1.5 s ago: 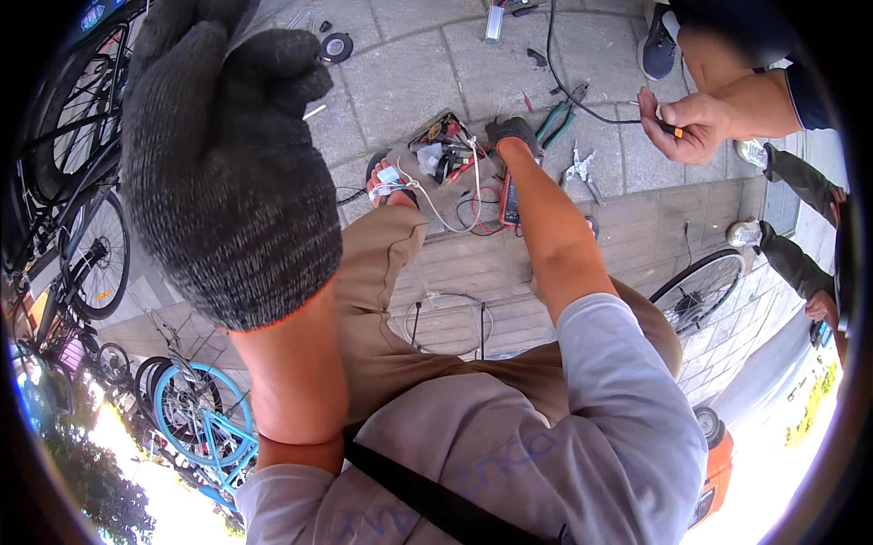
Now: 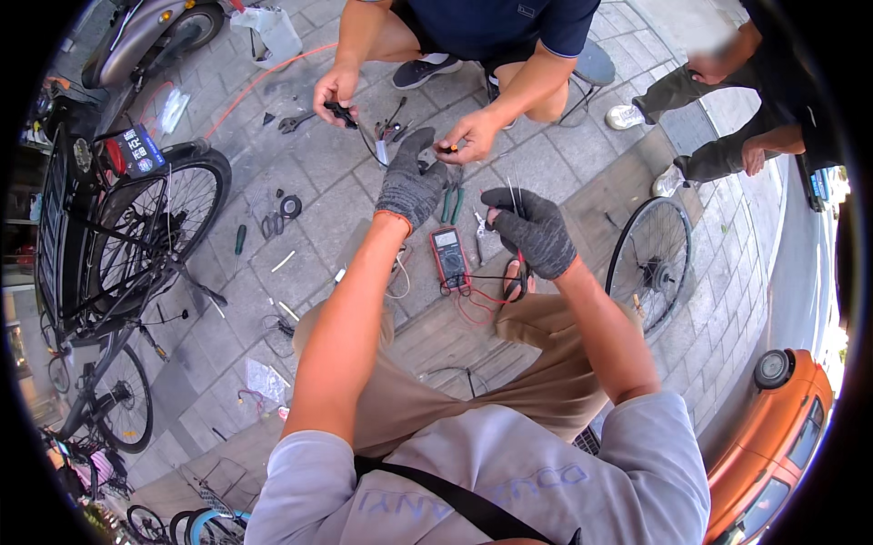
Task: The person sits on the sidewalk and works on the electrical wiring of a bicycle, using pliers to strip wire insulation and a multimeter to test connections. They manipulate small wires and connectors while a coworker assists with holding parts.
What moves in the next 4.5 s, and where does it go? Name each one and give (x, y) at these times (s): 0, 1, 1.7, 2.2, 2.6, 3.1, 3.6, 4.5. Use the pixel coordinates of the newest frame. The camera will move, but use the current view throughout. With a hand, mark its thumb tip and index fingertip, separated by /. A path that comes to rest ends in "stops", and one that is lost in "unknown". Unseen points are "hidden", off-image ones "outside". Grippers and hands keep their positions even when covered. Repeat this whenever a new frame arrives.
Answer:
black cable with orange connector: (442, 149) (452, 166) (429, 160) (426, 169) (403, 200) (410, 185) (394, 173) (391, 176)
red multimeter probe: (521, 225) (524, 210) (426, 242) (436, 246) (452, 210) (434, 190) (425, 188) (426, 192)
black multimeter probe: (514, 215) (521, 176) (418, 240) (431, 242) (448, 208) (429, 190) (432, 193) (431, 197)
left hand: (442, 165)/(433, 136) (441, 173)/(450, 162) (423, 173)/(433, 165) (423, 179)/(429, 169) (436, 200)/(439, 192) (437, 187)/(434, 193) (417, 171)/(414, 179) (414, 174)/(410, 177)
right hand: (493, 218)/(487, 205) (505, 171)/(490, 163) (420, 245)/(414, 238) (428, 251)/(436, 263) (436, 218)/(441, 226) (422, 221)/(430, 211) (433, 204)/(433, 204) (429, 204)/(430, 202)

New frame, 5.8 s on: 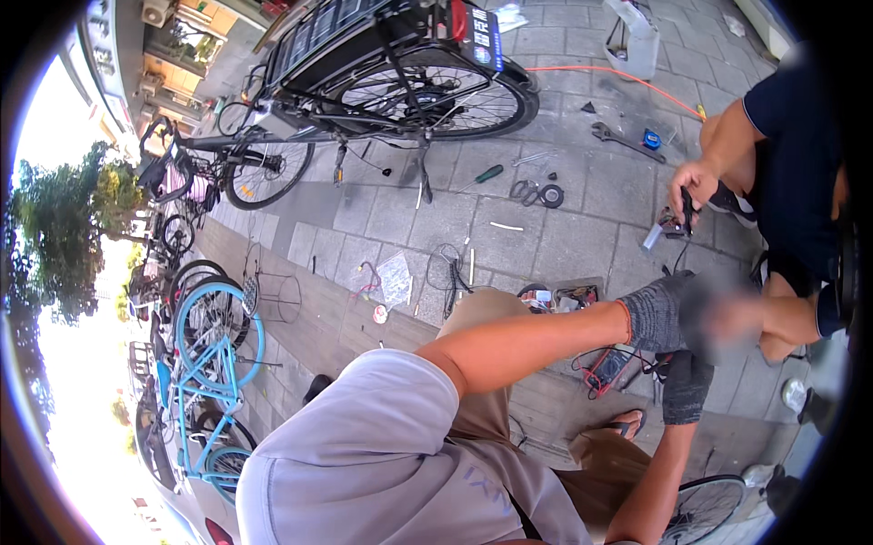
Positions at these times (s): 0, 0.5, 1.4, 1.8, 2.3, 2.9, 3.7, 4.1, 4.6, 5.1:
black cable with orange connector: (679, 259) (689, 288) (683, 301) (675, 291) (644, 274) hidden hidden hidden hidden hidden
left hand: (699, 334)/(709, 310) (691, 301)/(702, 287) (683, 315)/(697, 297) (671, 328)/(685, 303) (622, 311)/(633, 275) (371, 309)/(381, 300) (274, 320)/(279, 304) (351, 325)/(356, 313) (337, 318)/(340, 307) (263, 303)/(264, 301)
right hand: (683, 343)/(680, 332) (698, 332)/(684, 337) (685, 339)/(674, 339) (655, 349)/(652, 346) (603, 365)/(610, 360) (677, 328)/(686, 318) (267, 268)/(284, 263) (208, 266)/(221, 285) (200, 275)/(211, 275) (190, 329)/(203, 343)

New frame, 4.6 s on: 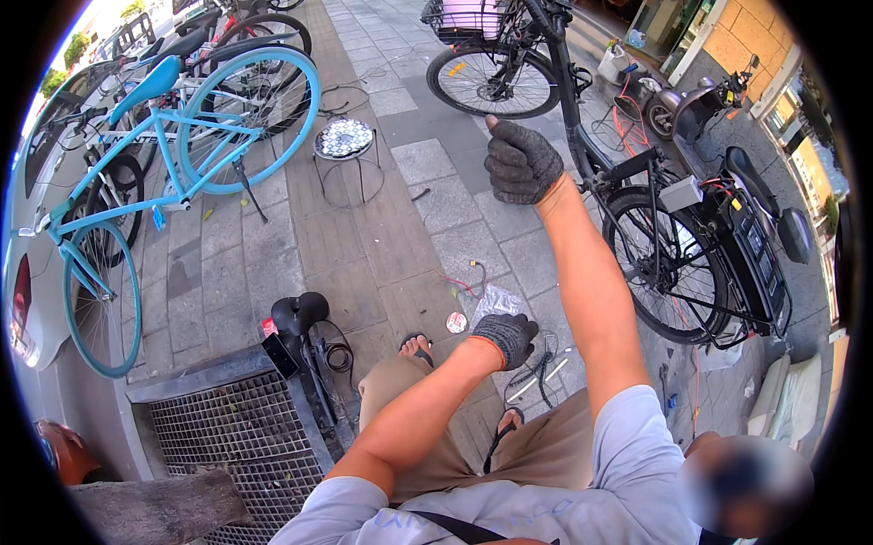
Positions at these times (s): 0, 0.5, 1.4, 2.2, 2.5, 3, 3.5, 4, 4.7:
black cable with orange connector: hidden hidden hidden hidden hidden hidden (639, 513) (639, 513) (634, 489)
left hand: (528, 348)/(527, 335) (474, 237)/(486, 243) (500, 235)/(528, 252) (545, 301)/(573, 323) (551, 296)/(574, 316) (555, 277)/(577, 293) (647, 345)/(654, 364) (698, 448)/(692, 457) (677, 478)/(669, 473)
right hand: (496, 120)/(529, 159) (601, 271)/(592, 321) (646, 503)/(628, 538) outside (658, 518)/(649, 495) (716, 496)/(731, 452) outside (668, 526)/(662, 523) (635, 490)/(626, 486)

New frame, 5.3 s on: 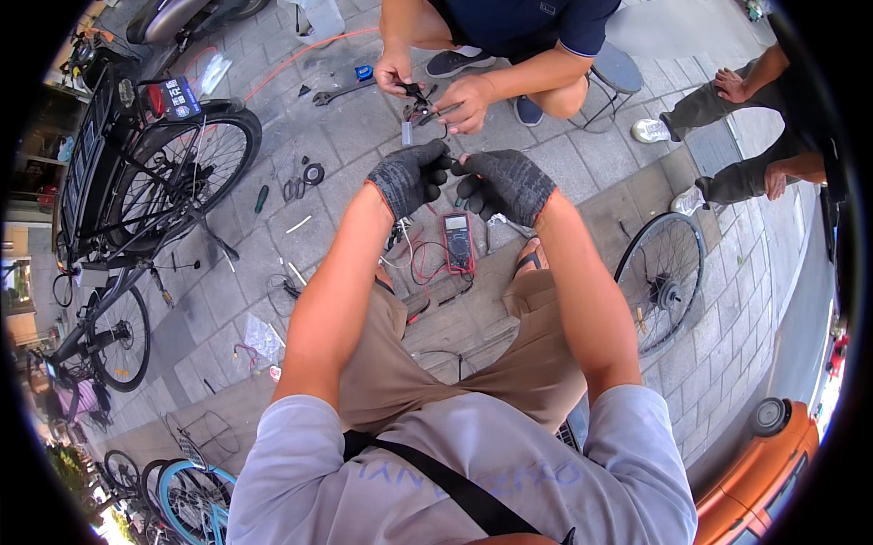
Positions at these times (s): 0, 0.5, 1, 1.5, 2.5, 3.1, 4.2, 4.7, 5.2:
black cable with orange connector: (458, 162) (438, 151) (429, 150) (422, 145) (406, 144) (416, 153) (425, 158) (389, 145) (363, 146)
left hand: (438, 144)/(443, 152) (427, 138)/(443, 149) (409, 143)/(430, 152) (407, 143)/(429, 148) (396, 137)/(424, 143) (394, 136)/(425, 144) (405, 143)/(439, 156) (378, 136)/(396, 143) (369, 134)/(382, 146)
right hand: (465, 157)/(456, 174) (442, 163)/(437, 146) (434, 160)/(426, 137) (430, 156)/(423, 136) (409, 153)/(415, 139) (416, 165)/(421, 147) (432, 158)/(430, 162) (520, 175)/(519, 183) (460, 300)/(470, 308)

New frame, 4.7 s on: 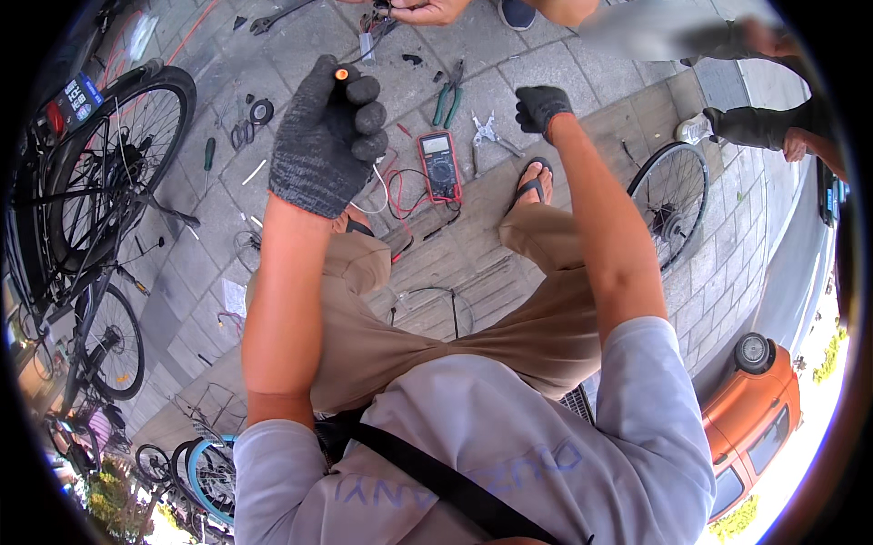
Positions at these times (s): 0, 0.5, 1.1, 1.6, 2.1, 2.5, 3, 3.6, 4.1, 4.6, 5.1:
black cable with orange connector: (341, 74) (315, 76) (332, 82) (375, 80) (369, 58) (370, 57) (388, 75) (395, 86) (380, 77) (386, 75) (400, 69)
red multimeter probe: (401, 252) (401, 252) (396, 250) (430, 181) (497, 131) (446, 196) (444, 106) (438, 95) (419, 76) (403, 96) (396, 107)
left hand: (321, 64)/(349, 72) (306, 65)/(328, 81) (323, 68)/(345, 88) (349, 64)/(377, 82) (346, 53)/(369, 65) (348, 51)/(372, 62) (372, 66)/(386, 77) (378, 71)/(395, 84) (372, 57)/(391, 67) (390, 52)/(401, 64) (385, 51)/(406, 55)
right hand: (516, 91)/(515, 99) (446, 228)/(458, 235) (408, 247)/(413, 257) (425, 190)/(430, 193) (553, 125)/(539, 127) (500, 160)/(515, 142) (456, 104)/(457, 109) (431, 103)/(431, 100) (441, 83)/(435, 92) (419, 69)/(418, 85) (426, 54)/(419, 76)

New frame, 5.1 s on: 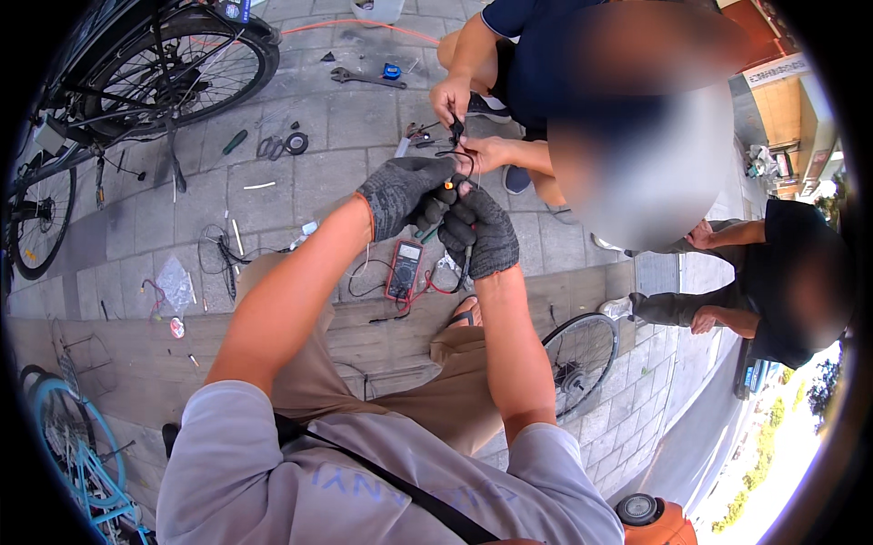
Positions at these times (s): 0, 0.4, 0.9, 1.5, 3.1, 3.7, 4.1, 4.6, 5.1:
black cable with orange connector: (449, 184) (473, 183) (480, 186) (478, 181) (456, 203) (452, 210) (449, 213) (443, 216) (441, 218)
red multimeter probe: (464, 204) (485, 220) (492, 221) (495, 192) (474, 213) (464, 221) (460, 224) (457, 228) (451, 229)
left hand: (449, 169)/(455, 178) (472, 202)/(473, 185) (481, 199)/(481, 187) (485, 195)/(481, 185) (443, 205)/(460, 196) (441, 212)/(459, 204) (438, 213)/(452, 207) (437, 222)/(445, 212) (436, 221)/(444, 215)
right hand: (470, 184)/(458, 195) (491, 187)/(470, 184) (500, 185)/(489, 199) (502, 184)/(485, 184) (480, 235)/(481, 212) (470, 239)/(466, 219) (465, 239)/(462, 227) (462, 243)/(460, 233) (458, 246)/(455, 239)

